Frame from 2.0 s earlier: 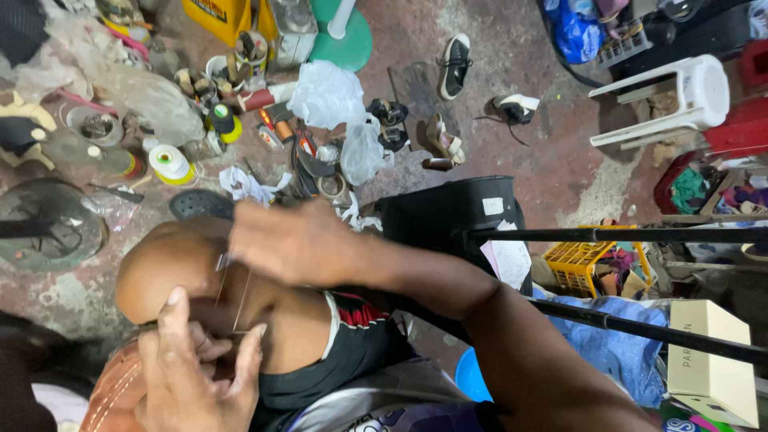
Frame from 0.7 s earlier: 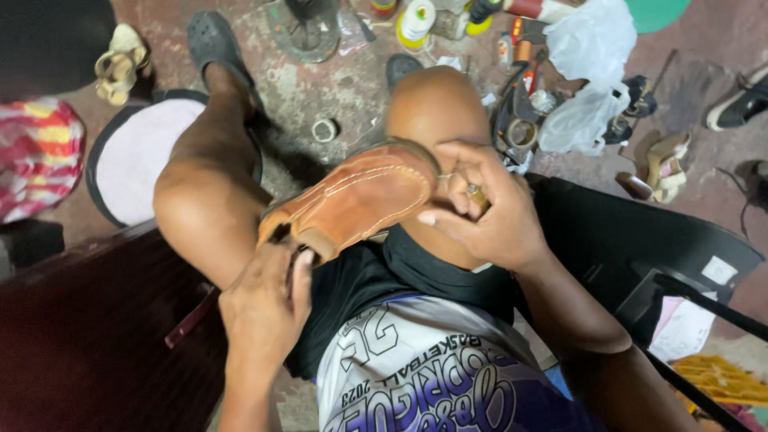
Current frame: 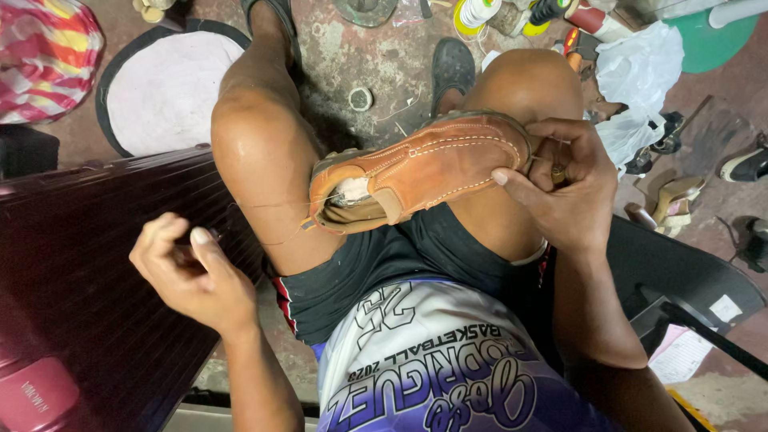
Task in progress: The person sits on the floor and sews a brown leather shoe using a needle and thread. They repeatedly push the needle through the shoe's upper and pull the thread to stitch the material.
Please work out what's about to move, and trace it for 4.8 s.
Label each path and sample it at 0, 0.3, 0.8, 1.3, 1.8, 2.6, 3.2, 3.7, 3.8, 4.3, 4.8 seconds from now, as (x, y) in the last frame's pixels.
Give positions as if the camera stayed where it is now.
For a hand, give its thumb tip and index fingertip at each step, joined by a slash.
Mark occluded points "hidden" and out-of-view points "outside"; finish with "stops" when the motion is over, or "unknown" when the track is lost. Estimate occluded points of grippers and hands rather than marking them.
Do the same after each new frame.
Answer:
brown leather shoe: (418, 172) (423, 168) (410, 174) (398, 178) (405, 191) (411, 184) (392, 194) (431, 189) (425, 198) (399, 207) (415, 212)
wooden-handled stitching awl: (557, 175) (559, 176) (580, 203) (540, 190) (567, 184) (573, 177) hidden hidden hidden hidden hidden
thin sewing thread: (270, 206) (272, 204) (539, 176) (515, 173) (532, 144) (533, 135) (543, 129) (535, 122) (534, 120) (534, 113) (533, 105)
left hand: (203, 233)/(198, 232) (367, 216)/(362, 201) (356, 207)/(332, 236) (344, 218)/(327, 239) (362, 224)/(348, 220) (360, 207)/(392, 175) (367, 211)/(381, 174) (398, 218)/(436, 175) (395, 222)/(444, 181) (388, 232)/(449, 196) (382, 230)/(442, 193)
right hand: (500, 174)/(536, 137) (499, 172)/(536, 135) (521, 227)/(561, 131) (509, 196)/(535, 183) (540, 169)/(543, 185) (549, 157)/(546, 173) (569, 166)/(561, 176) (545, 161)/(528, 173) (529, 172)/(516, 183) (487, 191)/(484, 201) (511, 179)/(500, 190)

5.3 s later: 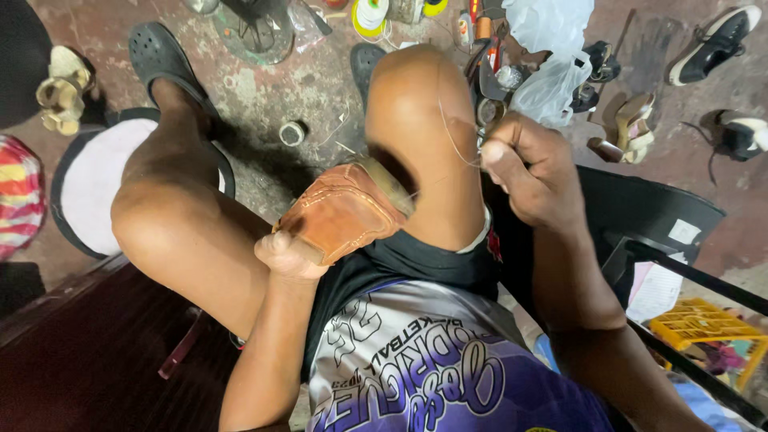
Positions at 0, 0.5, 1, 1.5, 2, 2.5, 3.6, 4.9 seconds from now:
brown leather shoe: (342, 212) (338, 207) (346, 213) (341, 214) (339, 209) (342, 219) (356, 222) (336, 229)
wooden-handled stitching awl: (482, 142) (461, 172) (438, 204) (439, 203) (442, 197) (490, 188) (446, 208) (432, 232)
thin sewing thread: (449, 130) (456, 156) (480, 147) stops
left hand: (280, 235)/(329, 186) (271, 215)/(327, 175) (277, 222)/(331, 182) (289, 227)/(334, 184) (289, 234)/(334, 186) (302, 260)/(333, 198) (356, 265)/(390, 208) (285, 249)/(307, 196)
right hand: (490, 146)/(491, 161) (487, 181)/(473, 163) (439, 213)/(421, 194) (449, 214)/(425, 194) (454, 206)/(425, 186) (456, 194)/(449, 156) (450, 224)/(440, 177) (455, 234)/(436, 221)

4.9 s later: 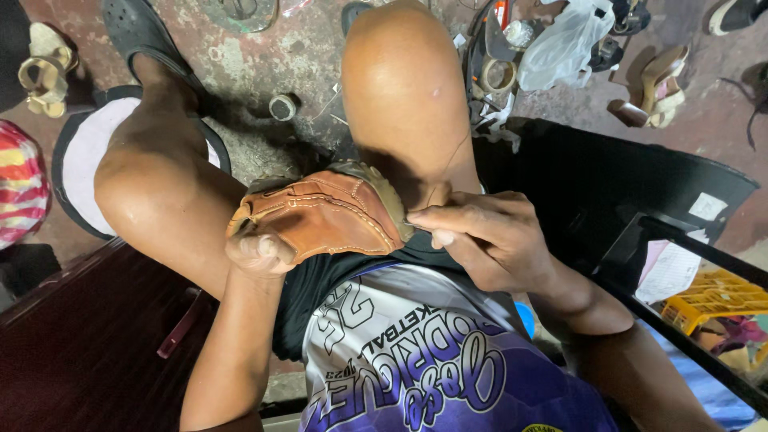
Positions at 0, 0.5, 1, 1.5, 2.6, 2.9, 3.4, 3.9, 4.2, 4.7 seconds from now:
brown leather shoe: (322, 216) (318, 211) (314, 211) (322, 204) (322, 205) (327, 202) (323, 192) (322, 200) (335, 194) (342, 183)
wooden-handled stitching awl: (415, 224) (416, 215) (417, 205) (418, 195) (423, 207) (424, 211) (472, 215) (468, 209) (483, 201) (501, 181)
thin sewing thread: (454, 156) (454, 156) (454, 156) hidden hidden hidden hidden (136, 304) (144, 309) (240, 273)
left hand: (266, 240)/(291, 181) (259, 235)/(307, 175) (259, 237)/(289, 176) (279, 247)/(321, 178) (309, 244)/(349, 180) (291, 204)/(330, 176) (245, 190)/(319, 183) (196, 287)/(206, 276) (137, 310)/(105, 307) (286, 244)/(270, 223)
right hand: (441, 226)/(419, 214) (440, 224)/(416, 211) (438, 223)/(411, 208) (448, 209)/(426, 186) (409, 191)/(417, 181) (399, 203)/(403, 179) (287, 271)/(281, 246) (323, 229)/(319, 220) (339, 216)/(343, 208) (334, 217)/(336, 214)

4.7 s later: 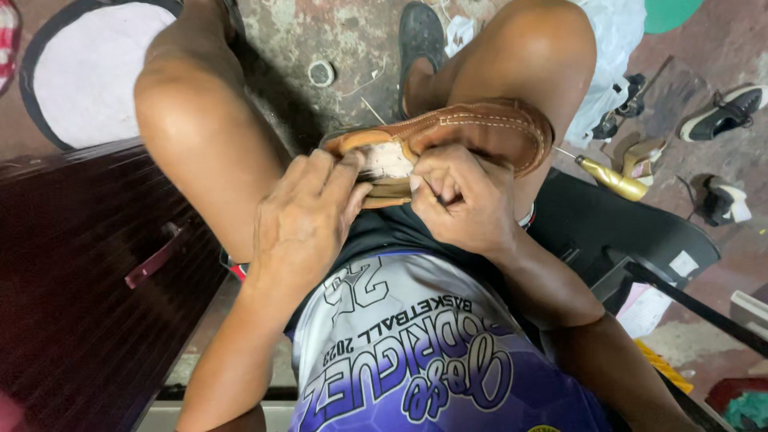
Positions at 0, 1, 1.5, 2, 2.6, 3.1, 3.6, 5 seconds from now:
brown leather shoe: (442, 146) (433, 160) (423, 169) (418, 169) (395, 174) (384, 174) (377, 177) (385, 171)
wooden-handled stitching awl: (610, 178) (545, 168) (525, 178) (513, 193) (521, 169) hidden hidden (504, 163)
thin sewing thread: (390, 180) (379, 215) (455, 182) (506, 160) hidden hidden hidden hidden
left hand: (361, 191)/(356, 164) (351, 229)/(352, 222) (374, 228)/(375, 206) (366, 223)/(371, 199) (363, 212)/(375, 176) (375, 212)/(395, 169) (378, 214)/(401, 163) (361, 207)/(373, 170)
right hand: (413, 179)/(422, 175) (378, 214)/(382, 207) (378, 246)/(376, 232) (373, 239)/(373, 224) (533, 187)/(533, 178) (519, 174)/(508, 147) (495, 172)/(485, 156) (497, 179)/(516, 156)

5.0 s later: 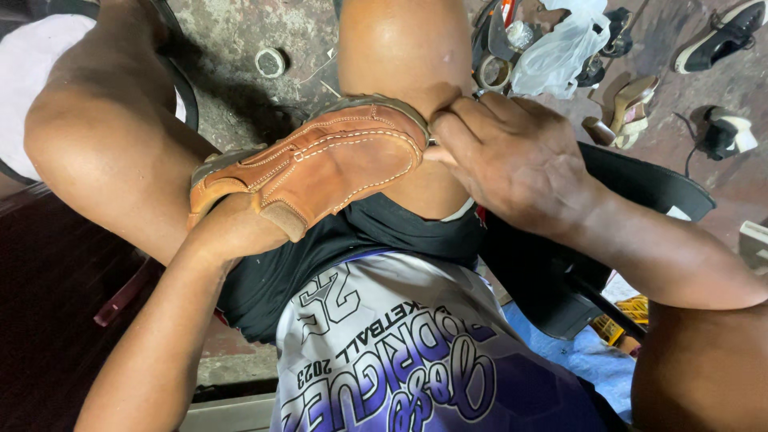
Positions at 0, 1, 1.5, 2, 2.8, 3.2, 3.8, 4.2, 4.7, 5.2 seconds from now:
brown leather shoe: (312, 168) (307, 178) (327, 161) (329, 150) (329, 150) (329, 150) (329, 150) (316, 177) (299, 178) (299, 174)
wooden-handled stitching awl: (434, 142) (453, 129) (491, 125) (446, 162) (482, 172) (476, 170) (468, 166) (462, 164) (457, 146) (452, 153)
thin sewing thread: hidden (426, 134) (438, 138) (447, 133) (436, 170) (433, 182) (229, 227) (190, 243) (146, 262) (266, 214)
left hand: (304, 207)/(312, 162) (270, 214)/(279, 180) (250, 228)/(231, 210) (422, 136)/(426, 121) (461, 185)/(488, 58) (474, 187)/(482, 61) (394, 191)/(421, 141) (265, 237)/(251, 241) (109, 289)/(111, 301) (274, 224)/(263, 230)
right hand: (431, 162)/(446, 133) (429, 153)/(494, 130) (467, 131)/(531, 118) (434, 175)/(467, 137) (449, 159)/(456, 146) (652, 27)/(642, 33) (495, 148)/(480, 114) (405, 187)/(428, 124) (404, 158)/(429, 109) (399, 165)/(420, 115)

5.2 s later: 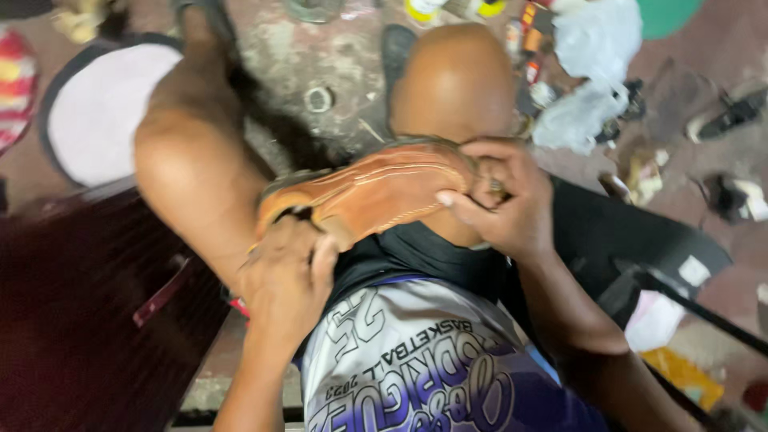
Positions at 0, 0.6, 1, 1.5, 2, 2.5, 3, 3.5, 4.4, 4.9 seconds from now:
brown leather shoe: (370, 192) (367, 189) (355, 193) (372, 187) (373, 194) (369, 192) (365, 191) (340, 201) (335, 199) (325, 198)
wooden-handled stitching awl: (494, 186) (482, 193) (548, 184) (492, 180) (504, 182) (517, 184) (551, 169) (446, 224) (444, 222) (435, 196)
thin sewing thread: (335, 225) (482, 180) (486, 179) (484, 124) (487, 128) (494, 128) (503, 135) (477, 155) stops
left hand: (331, 236)/(319, 241) (314, 234)/(300, 263) (307, 245)/(298, 223) (315, 252)/(300, 254) (319, 206)/(361, 176) (325, 216)/(357, 176) (314, 217)/(340, 172) (267, 216)/(323, 174) (284, 228)/(328, 175) (292, 242)/(310, 180)
right hand: (445, 193)/(469, 151) (445, 227)/(476, 130) (505, 181)/(515, 181) (464, 166)/(474, 182) (490, 156)/(491, 178) (496, 171)/(493, 189) (564, 139)/(543, 146) (467, 232)/(460, 208) (460, 227)/(441, 204) (462, 219)/(443, 188)

